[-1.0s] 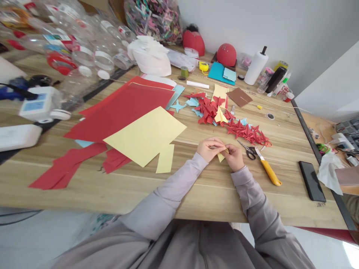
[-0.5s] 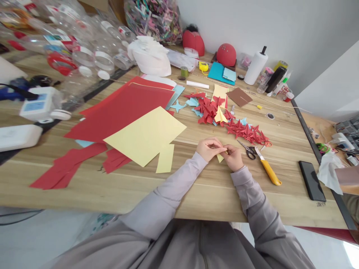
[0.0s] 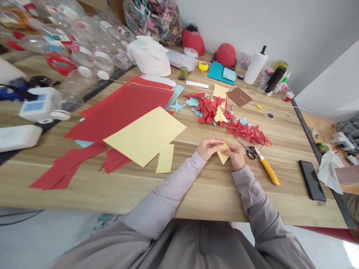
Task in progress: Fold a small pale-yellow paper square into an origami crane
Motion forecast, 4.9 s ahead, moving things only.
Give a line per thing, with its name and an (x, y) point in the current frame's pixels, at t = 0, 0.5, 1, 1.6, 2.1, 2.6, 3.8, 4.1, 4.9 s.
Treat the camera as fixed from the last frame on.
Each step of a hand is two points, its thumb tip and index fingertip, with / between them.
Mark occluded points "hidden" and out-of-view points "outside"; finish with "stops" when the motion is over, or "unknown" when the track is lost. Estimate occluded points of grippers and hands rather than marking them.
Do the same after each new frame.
small pale-yellow origami paper: (223, 154) (222, 155) (222, 155) (221, 156) (223, 153) (222, 144) stops
left hand: (224, 147)/(225, 144) (224, 147)/(225, 147) (224, 146)/(225, 147) (226, 148)/(225, 147) (222, 141)/(224, 140) stops
right hand: (221, 152)/(223, 152) (220, 152)/(223, 153) (220, 152)/(222, 153) (220, 153)/(222, 154) (221, 151)/(223, 152) (233, 141)/(226, 144) (225, 145)/(224, 147) (224, 146)/(223, 148) (227, 146)/(225, 148)

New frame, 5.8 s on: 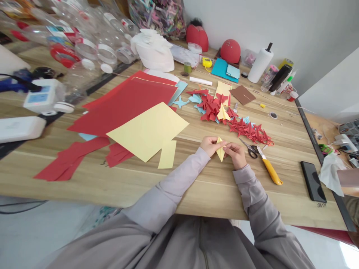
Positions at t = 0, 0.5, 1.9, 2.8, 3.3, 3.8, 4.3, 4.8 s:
small pale-yellow origami paper: (220, 150) (220, 151) (225, 145) (221, 139) (221, 139) (221, 142) (225, 142) (226, 143)
left hand: (228, 143)/(225, 145) (224, 138)/(225, 143) (226, 143)/(224, 141) (224, 138)/(221, 139) (216, 129)/(220, 137) (225, 141)/(223, 140) (228, 144)/(225, 141) (228, 144)/(226, 142)
right hand: (223, 148)/(224, 151) (222, 149)/(224, 152) (222, 147)/(222, 153) (220, 149)/(220, 151) (222, 146)/(221, 151) (218, 154)/(219, 148) (232, 140)/(231, 146) (226, 145)/(227, 145)

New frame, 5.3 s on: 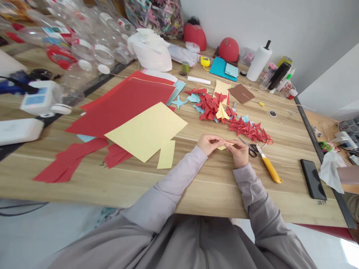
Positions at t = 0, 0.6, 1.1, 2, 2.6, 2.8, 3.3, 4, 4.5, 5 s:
left hand: (226, 143)/(225, 142) (227, 145)/(225, 146) (225, 142)/(227, 143) (227, 143)/(225, 140) (226, 144)/(225, 144) (226, 144)/(226, 145) (226, 140)/(225, 141) (226, 142)/(226, 143) (227, 144)/(225, 144) (221, 133)/(224, 139)
right hand: (225, 145)/(226, 142) (225, 147)/(228, 148) (233, 142)/(229, 144) (228, 142)/(229, 143) (226, 146)/(227, 146) (226, 146)/(227, 147) (228, 143)/(228, 144) (226, 143)/(229, 146) (227, 143)/(228, 148) (233, 139)/(231, 144)

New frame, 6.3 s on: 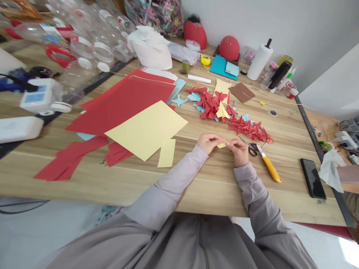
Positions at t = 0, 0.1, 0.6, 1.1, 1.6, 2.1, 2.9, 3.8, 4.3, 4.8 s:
small pale-yellow origami paper: (222, 145) (222, 143) (223, 143) (224, 147) (228, 144) (227, 144) (223, 144) (226, 141) stops
left hand: (226, 140)/(224, 141) (225, 138)/(224, 140) (225, 139)/(224, 137) (226, 143)/(227, 140) (228, 150)/(230, 138) (227, 151)/(229, 138) (223, 141)/(224, 140) (228, 140)/(223, 143) stops
right hand: (226, 144)/(227, 144) (227, 142)/(228, 143) (225, 143)/(226, 144) (227, 143)/(229, 142) (231, 141)/(232, 141) (231, 141)/(232, 141) (226, 145)/(227, 141) (229, 140)/(228, 143) stops

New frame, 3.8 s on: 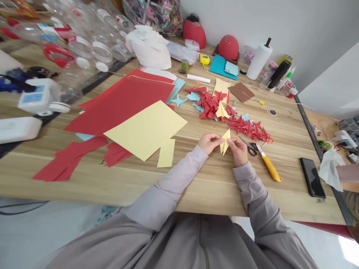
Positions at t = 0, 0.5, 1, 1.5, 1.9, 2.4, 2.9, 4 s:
left hand: (227, 140)/(223, 143) (226, 139)/(226, 138) (227, 140)/(225, 138) (226, 142)/(222, 135) (226, 141)/(221, 133) (227, 142)/(223, 136) stops

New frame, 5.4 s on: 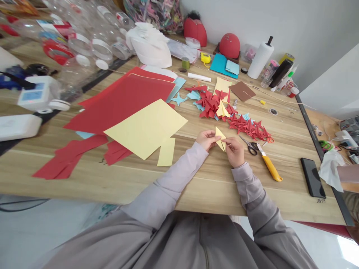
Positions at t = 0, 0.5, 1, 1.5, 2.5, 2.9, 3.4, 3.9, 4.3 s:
left hand: (223, 137)/(220, 135) (224, 139)/(222, 136) (224, 140)/(223, 136) (229, 142)/(225, 140) (229, 145)/(225, 140) (228, 145)/(224, 139) (226, 143)/(223, 138) stops
right hand: (225, 144)/(221, 141) (225, 143)/(224, 143) (225, 143)/(226, 143) (229, 139)/(233, 143) (229, 139)/(230, 146) (231, 137)/(229, 145) (225, 141)/(227, 144) stops

